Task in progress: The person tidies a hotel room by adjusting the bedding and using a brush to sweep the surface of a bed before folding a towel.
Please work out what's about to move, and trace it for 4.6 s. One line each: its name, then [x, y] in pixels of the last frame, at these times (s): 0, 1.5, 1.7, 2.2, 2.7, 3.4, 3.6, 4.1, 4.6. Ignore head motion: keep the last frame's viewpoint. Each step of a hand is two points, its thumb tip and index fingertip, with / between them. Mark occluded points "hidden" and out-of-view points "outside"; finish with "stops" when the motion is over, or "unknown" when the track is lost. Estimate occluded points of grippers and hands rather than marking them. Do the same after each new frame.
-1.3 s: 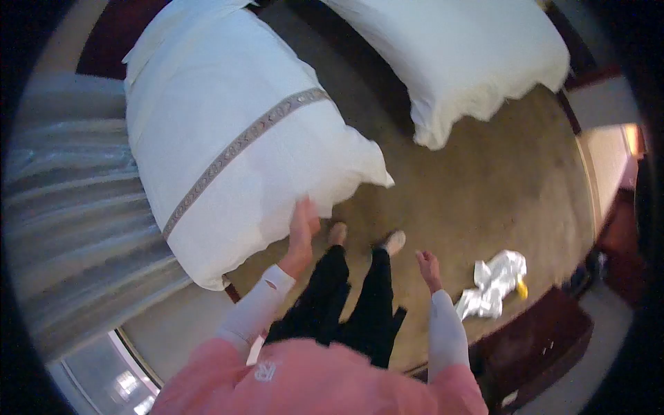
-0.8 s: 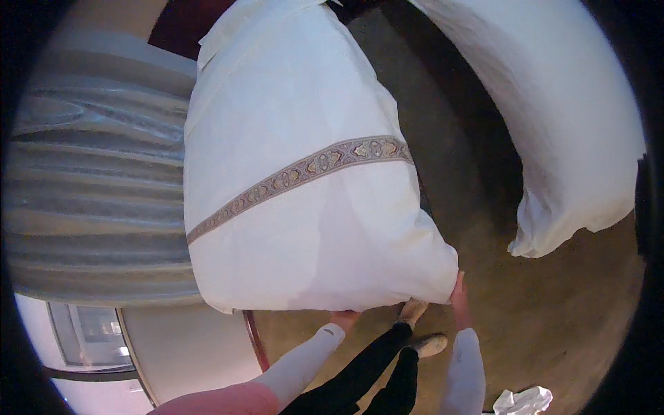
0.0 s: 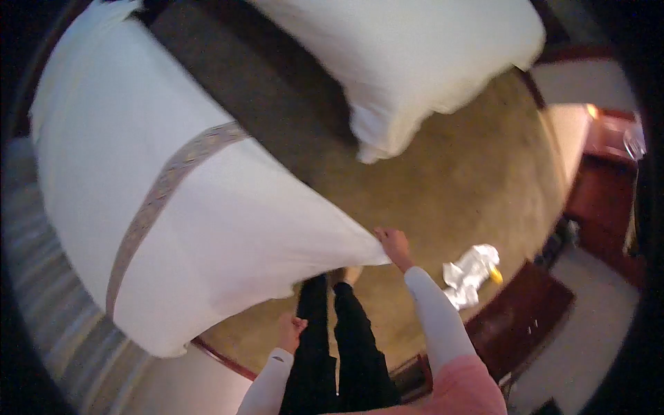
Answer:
white duvet with brown patterned band: [171, 207] [124, 192] [124, 192] [124, 192] [124, 192] [124, 192] [124, 192] [120, 136] [128, 128]
hand brush with yellow bristles: [494, 273] [490, 292] [486, 300] [493, 311] [509, 287] outside outside outside outside
left hand: [288, 312]/[294, 317] [506, 328]/[501, 329] [492, 336]/[491, 334] [424, 352]/[421, 347] [259, 381]/[253, 373] [181, 330]/[186, 331] [99, 272]/[102, 286] [63, 146]/[58, 156] [128, 13]/[124, 11]
right hand: [377, 229]/[382, 234] [478, 297]/[475, 301] [472, 309]/[470, 313] [475, 322]/[474, 320] [494, 255]/[495, 256] [434, 15]/[448, 21] outside outside outside

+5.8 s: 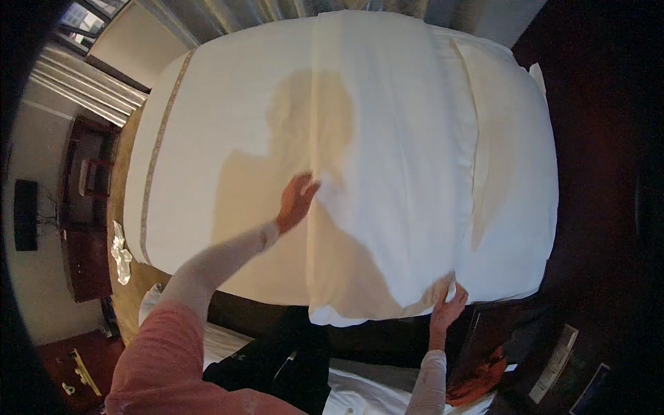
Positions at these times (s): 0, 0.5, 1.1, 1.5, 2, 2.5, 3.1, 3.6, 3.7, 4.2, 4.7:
white duvet with brown patterned band: [290, 171] [307, 160] [300, 152] [308, 153] [306, 149] [300, 153] [296, 168] [299, 168] [301, 165] [315, 169] [314, 172]
left hand: [317, 184]/[311, 177] [353, 91]/[333, 85] [344, 75]/[337, 76] [364, 89]/[361, 89] [334, 72]/[326, 73] [324, 96]/[308, 74] [311, 162]/[295, 154] [332, 139]/[327, 138] [333, 137]/[329, 137] [366, 150]/[361, 153] [319, 155]/[310, 159]
right hand: [445, 288]/[456, 285] [424, 172]/[447, 159] [431, 159]/[460, 150] [429, 149]/[454, 137] [430, 150]/[454, 138] [429, 151]/[453, 139] [432, 161]/[454, 148] [432, 166]/[452, 154] unknown

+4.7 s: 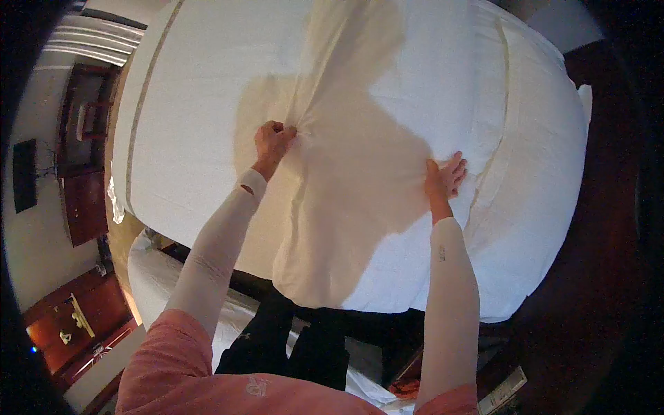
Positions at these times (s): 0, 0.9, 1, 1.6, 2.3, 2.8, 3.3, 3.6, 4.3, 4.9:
white duvet with brown patterned band: [296, 140] [288, 115] [282, 120] [271, 146] outside stops
plain white duvet: [233, 322] [233, 322] [233, 322] [233, 322] [233, 322] [233, 322] [233, 322] [327, 402] [332, 411] [238, 364]
hand brush with yellow bristles: hidden hidden hidden hidden [299, 392] [299, 392] [282, 395] [265, 397] [236, 379] hidden
left hand: [294, 130]/[285, 132] [290, 255]/[292, 258] [293, 269]/[294, 269] [273, 311]/[274, 308] [341, 195]/[355, 178] [331, 381]/[342, 374] [406, 392]/[415, 392] [412, 398]/[424, 400] [448, 414]/[449, 406] [224, 402]/[218, 402]
right hand: [429, 162]/[459, 154] [395, 300]/[404, 294] [391, 310]/[397, 304] [394, 336]/[394, 334] [293, 371]/[289, 369] [310, 380]/[308, 373] [279, 386]/[274, 386] [273, 387]/[269, 388] [250, 373]/[249, 372] [196, 407]/[196, 396]

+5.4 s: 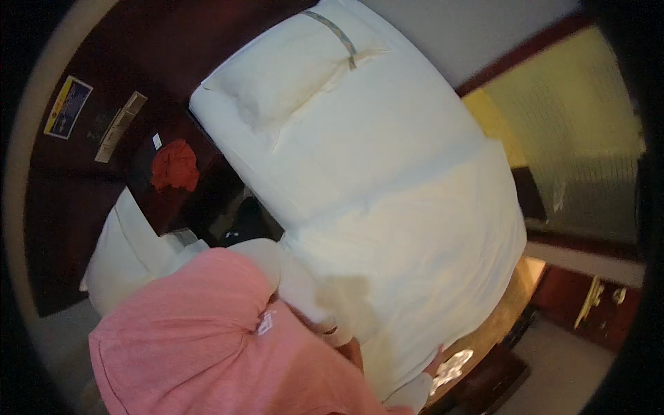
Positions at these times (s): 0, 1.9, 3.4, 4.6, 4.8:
plain white duvet: [415, 259] [313, 170] [339, 180] [407, 161] [405, 159]
left hand: [366, 357]/[383, 350] [135, 109]/[138, 115] [251, 181]/[267, 187] [293, 126]/[290, 128] [381, 94]/[383, 103]
right hand: [452, 335]/[454, 329] [271, 275]/[271, 264] [201, 232]/[209, 228] [406, 190]/[409, 188] [428, 154]/[435, 149]

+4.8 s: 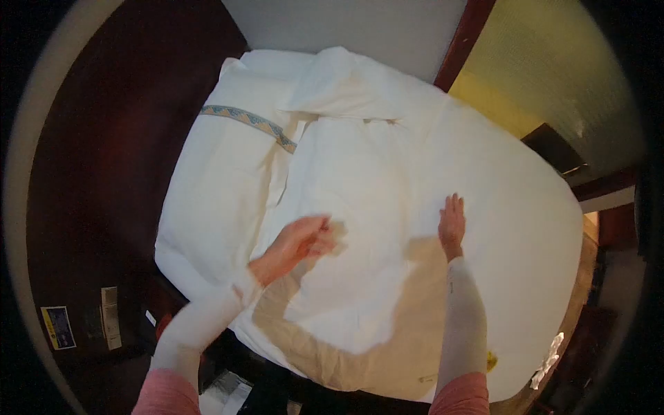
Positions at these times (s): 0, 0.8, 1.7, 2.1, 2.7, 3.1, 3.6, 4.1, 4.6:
plain white duvet: [415, 239] [466, 162] [462, 147] [461, 139] [446, 170] [454, 152] [437, 143] [442, 164] [439, 175]
left hand: [317, 214]/[330, 222] [474, 75]/[475, 74] unknown

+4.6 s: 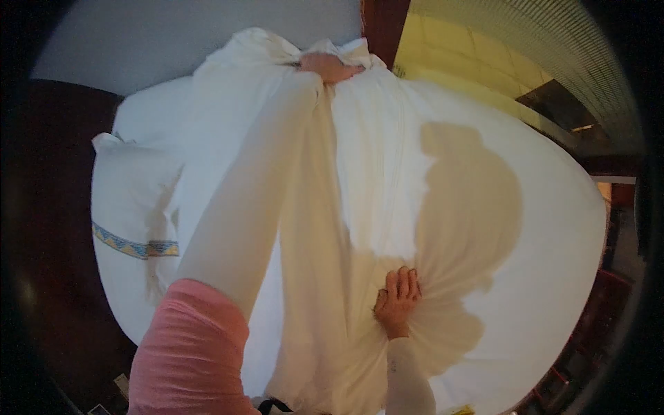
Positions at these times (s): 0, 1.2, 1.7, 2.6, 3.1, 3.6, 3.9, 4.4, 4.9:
plain white duvet: [384, 239] [386, 224] [377, 221] [372, 226] [379, 238] [382, 259] [360, 264] [279, 304] [327, 339]
left hand: [352, 75]/[340, 70] [363, 73]/[358, 76] [262, 69]/[260, 67] [201, 79]/[198, 76] [209, 76]/[205, 71] [413, 120]/[409, 98] [383, 208]/[375, 156] [218, 364]/[200, 352] [219, 388]/[220, 383]
right hand: [386, 288]/[388, 273] [387, 291]/[389, 275] [386, 290]/[389, 276] [387, 287]/[391, 273] [386, 288]/[390, 272] [386, 285]/[390, 270] [387, 287]/[391, 271] [374, 283]/[374, 268] [326, 390]/[327, 378]

